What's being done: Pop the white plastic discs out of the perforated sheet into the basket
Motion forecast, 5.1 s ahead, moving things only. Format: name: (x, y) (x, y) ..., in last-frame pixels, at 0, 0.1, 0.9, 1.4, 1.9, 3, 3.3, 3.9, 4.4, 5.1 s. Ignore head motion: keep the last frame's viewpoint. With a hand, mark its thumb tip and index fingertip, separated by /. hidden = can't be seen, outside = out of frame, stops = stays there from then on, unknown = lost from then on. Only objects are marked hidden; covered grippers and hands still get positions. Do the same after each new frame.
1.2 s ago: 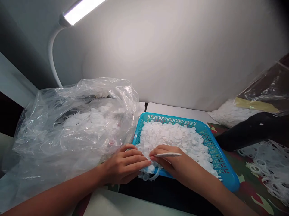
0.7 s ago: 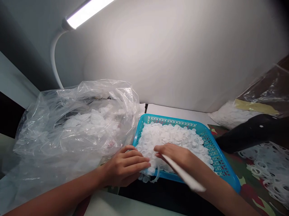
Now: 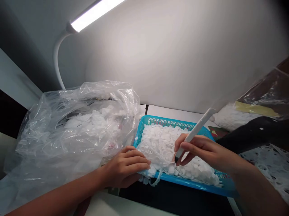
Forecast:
white pen-shaped craft tool: (194, 134) (192, 137) (210, 128) (177, 154) (171, 152) (175, 149) (175, 146) (164, 152) (163, 168) (202, 128)
perforated white plastic disc sheet: (154, 167) (154, 167) (152, 167) (151, 170) (151, 170) (154, 168) (153, 169) (149, 173) (150, 172) (155, 167)
right hand: (179, 142)/(175, 153) (180, 148)/(176, 158) (195, 139)/(188, 146) (159, 160)/(149, 163) (156, 158)/(148, 162) (161, 151)/(156, 154) (158, 151)/(156, 160) (151, 163)/(146, 169) (154, 161)/(148, 164) (180, 136)/(176, 137)

